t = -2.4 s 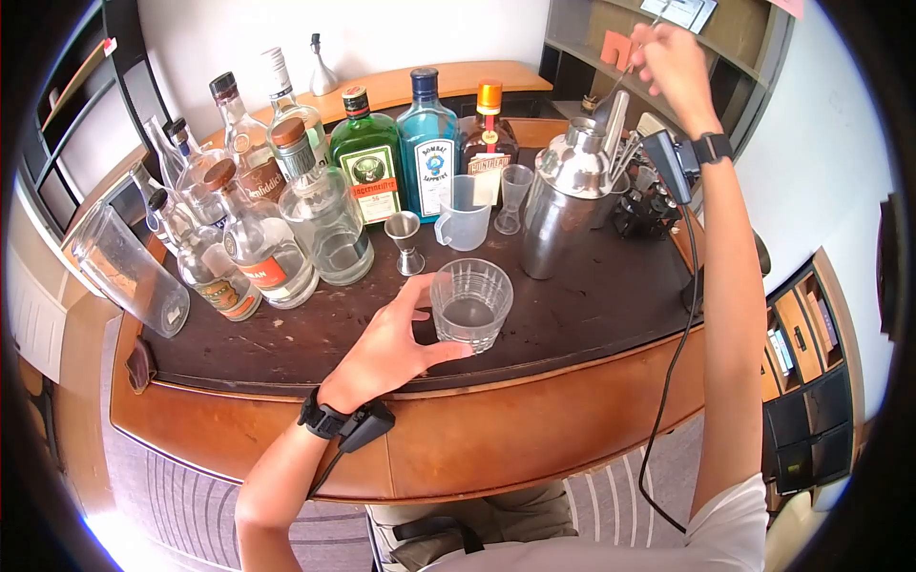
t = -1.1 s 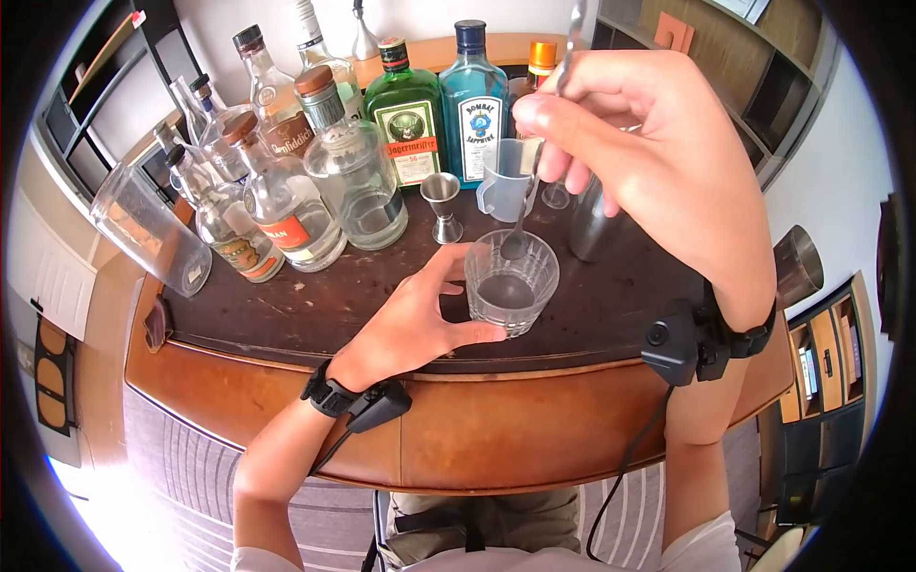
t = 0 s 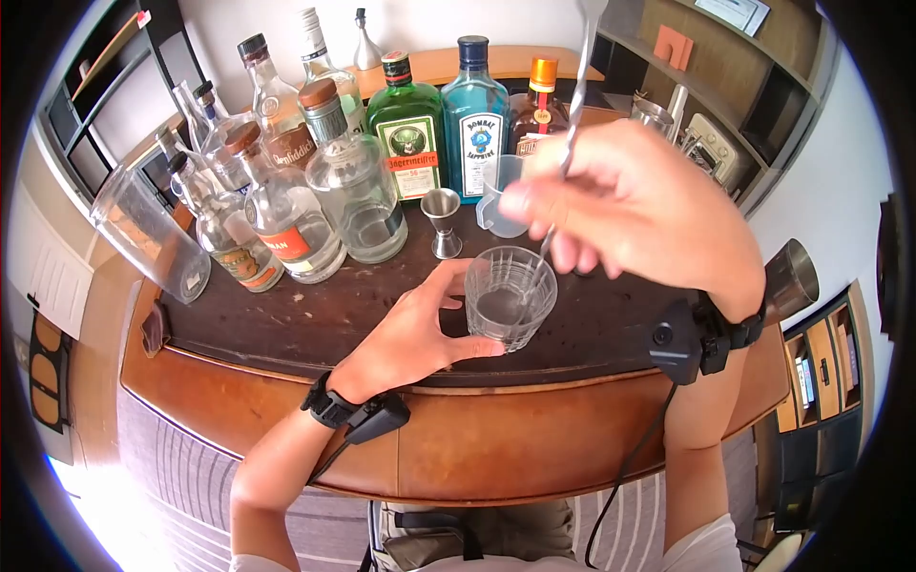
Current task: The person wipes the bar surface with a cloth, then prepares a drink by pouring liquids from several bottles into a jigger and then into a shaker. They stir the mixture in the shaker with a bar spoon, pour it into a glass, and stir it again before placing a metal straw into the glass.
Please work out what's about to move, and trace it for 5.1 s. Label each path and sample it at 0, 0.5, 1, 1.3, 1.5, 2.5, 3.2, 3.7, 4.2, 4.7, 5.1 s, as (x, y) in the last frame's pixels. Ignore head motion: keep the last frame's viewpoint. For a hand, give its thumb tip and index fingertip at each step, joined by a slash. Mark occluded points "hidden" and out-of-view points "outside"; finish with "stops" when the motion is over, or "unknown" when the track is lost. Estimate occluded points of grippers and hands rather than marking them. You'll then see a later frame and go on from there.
twisted metal bar spoon with fork end: (564, 169) (556, 179) (530, 178) (563, 152) (525, 165) (564, 149) (534, 159) (559, 144) (573, 153) (558, 163) (573, 151)
right hand: (509, 202)/(532, 226) (512, 208)/(527, 229) (483, 216)/(498, 244) (528, 158)/(540, 180) (486, 177)/(495, 207) (533, 122)/(558, 161) (511, 118)/(526, 176) (536, 93)/(549, 131) (523, 111)/(549, 154) (515, 133)/(534, 178) (520, 117)/(547, 165)

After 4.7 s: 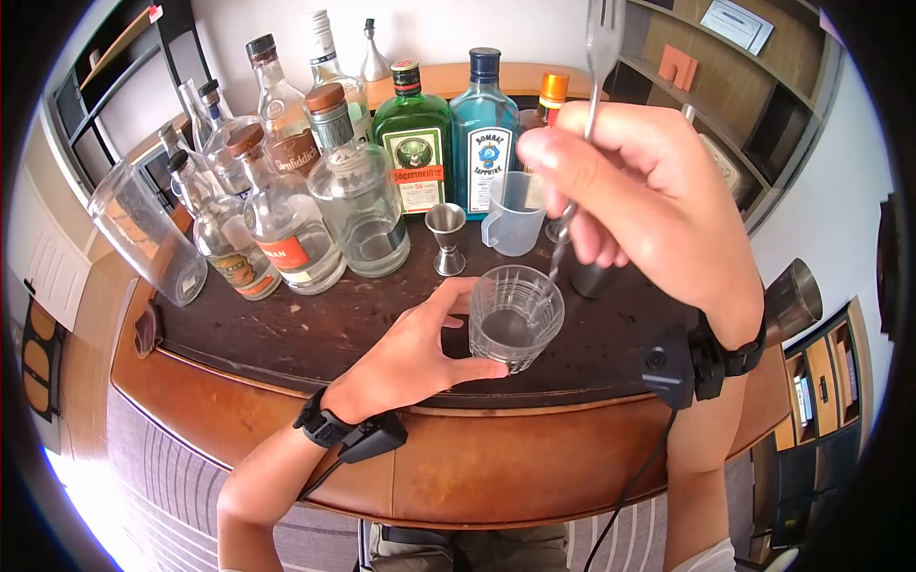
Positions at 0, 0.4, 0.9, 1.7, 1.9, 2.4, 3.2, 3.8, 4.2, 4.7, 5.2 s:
twisted metal bar spoon with fork end: (578, 179) (593, 168) (559, 178) (580, 164) (613, 147) (548, 191) (541, 210) (570, 223) (574, 225) (546, 229) (544, 209)
right hand: (536, 145)/(551, 194) (541, 129)/(565, 181) (524, 125)/(534, 189) (554, 94)/(563, 176) (582, 68)/(601, 131) (522, 234)/(540, 250) (514, 172)/(539, 220) (527, 185)/(547, 244) (529, 180)/(556, 248) (502, 178)/(518, 246) (552, 147)/(555, 207)

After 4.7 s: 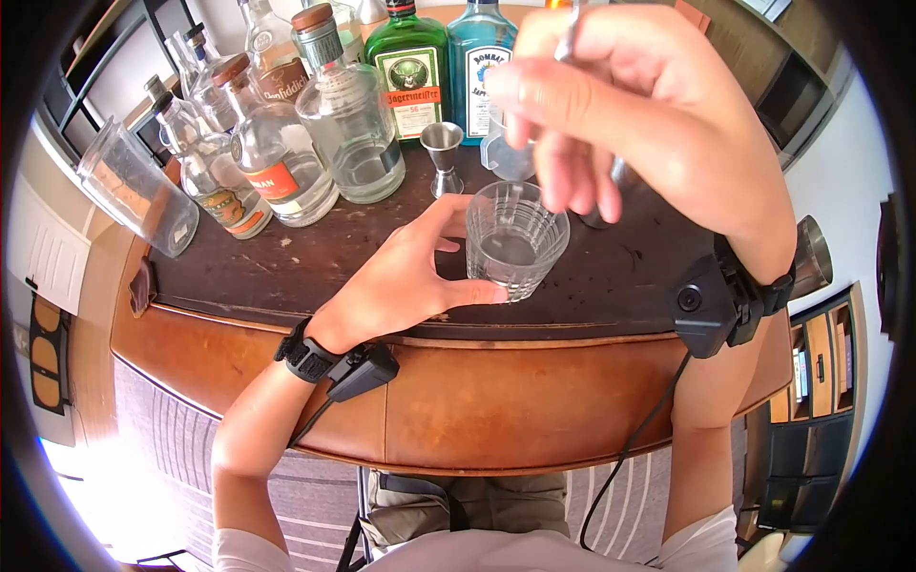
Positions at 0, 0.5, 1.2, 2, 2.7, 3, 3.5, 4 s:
twisted metal bar spoon with fork end: (548, 100) (545, 84) (559, 96) (563, 81) (600, 86) (622, 67) (610, 88) (571, 64)
right hand: (495, 40)/(516, 123) (550, 11)/(558, 88) (560, 6)/(579, 86) outside/(556, 58) outside/(576, 52) outside/(605, 34) outside/(596, 77) outside/(591, 84)

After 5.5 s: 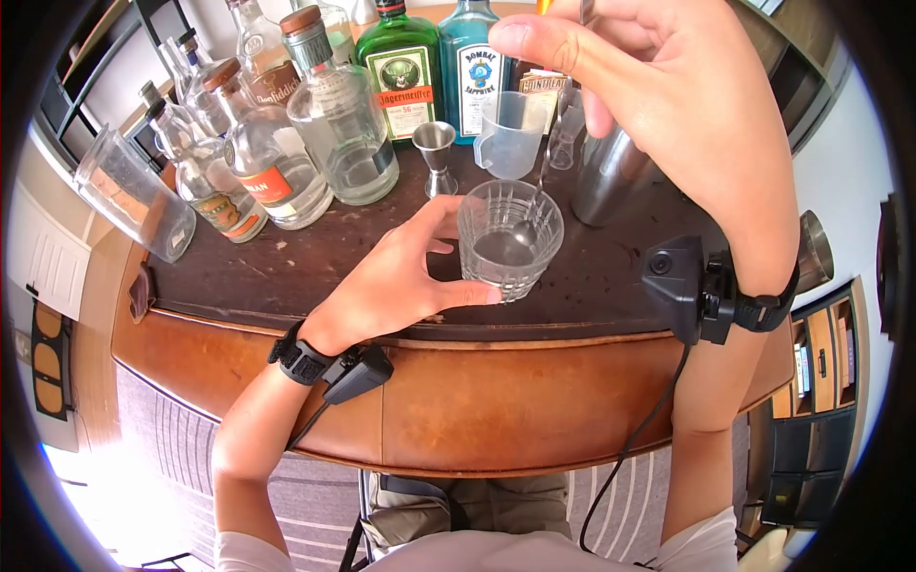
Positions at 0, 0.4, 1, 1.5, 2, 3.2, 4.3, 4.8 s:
twisted metal bar spoon with fork end: (570, 86) (546, 107) (549, 115) (543, 99) (542, 103) (527, 100) (571, 114) (547, 101)
right hand: (511, 28)/(585, 90) (504, 86)/(553, 128) (505, 93)/(539, 135) (492, 28)/(534, 101) (514, 27)/(533, 91) (513, 86)/(539, 126) (536, 93)/(566, 138) (535, 96)/(569, 144)

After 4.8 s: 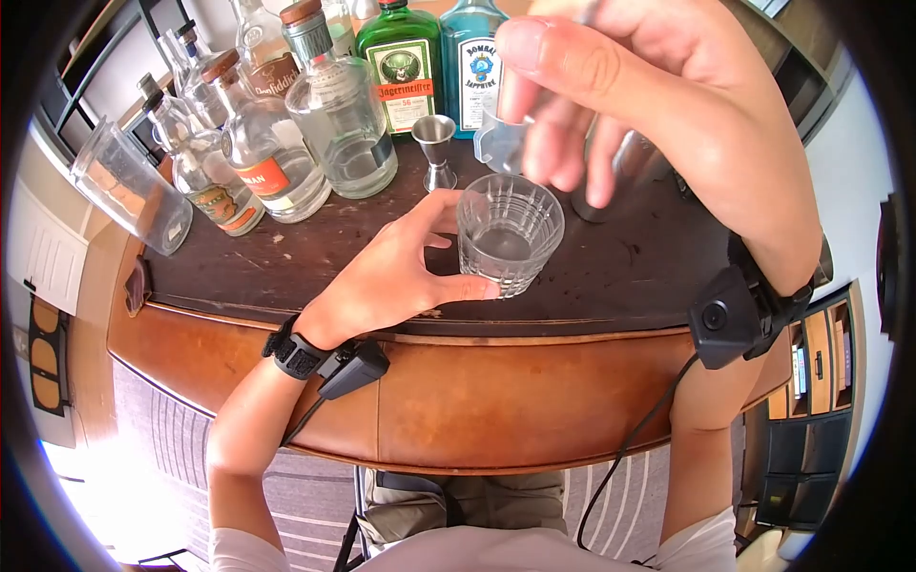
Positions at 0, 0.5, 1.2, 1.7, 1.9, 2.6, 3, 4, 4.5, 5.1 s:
twisted metal bar spoon with fork end: (551, 93) (542, 76) (577, 89) (574, 90) (537, 78) (577, 79) (558, 82) (547, 103) (538, 95) (577, 66)
right hand: (539, 88)/(572, 138) (550, 69)/(584, 122) (547, 52)/(581, 117) outside/(600, 64) outside/(593, 62) (554, 13)/(589, 71) (517, 101)/(546, 136) (486, 111)/(517, 161) (494, 67)/(515, 128) (551, 31)/(562, 78)

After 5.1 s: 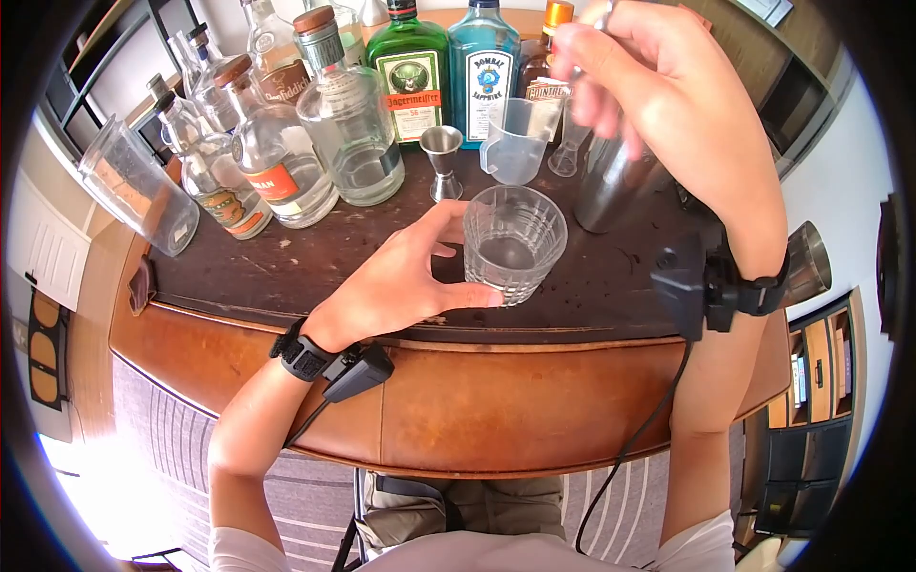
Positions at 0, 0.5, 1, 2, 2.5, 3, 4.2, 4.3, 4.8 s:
twisted metal bar spoon with fork end: (581, 83) (579, 87) (593, 108) (556, 92) (577, 80) (601, 76) (574, 81) (619, 74) (631, 73)
right hand: (557, 50)/(567, 94) (554, 55)/(566, 91) (558, 66)/(574, 117) (524, 12)/(536, 92) (565, 37)/(573, 81) (582, 13)/(590, 56) (577, 29)/(595, 91) outside/(624, 51) outside/(667, 20)

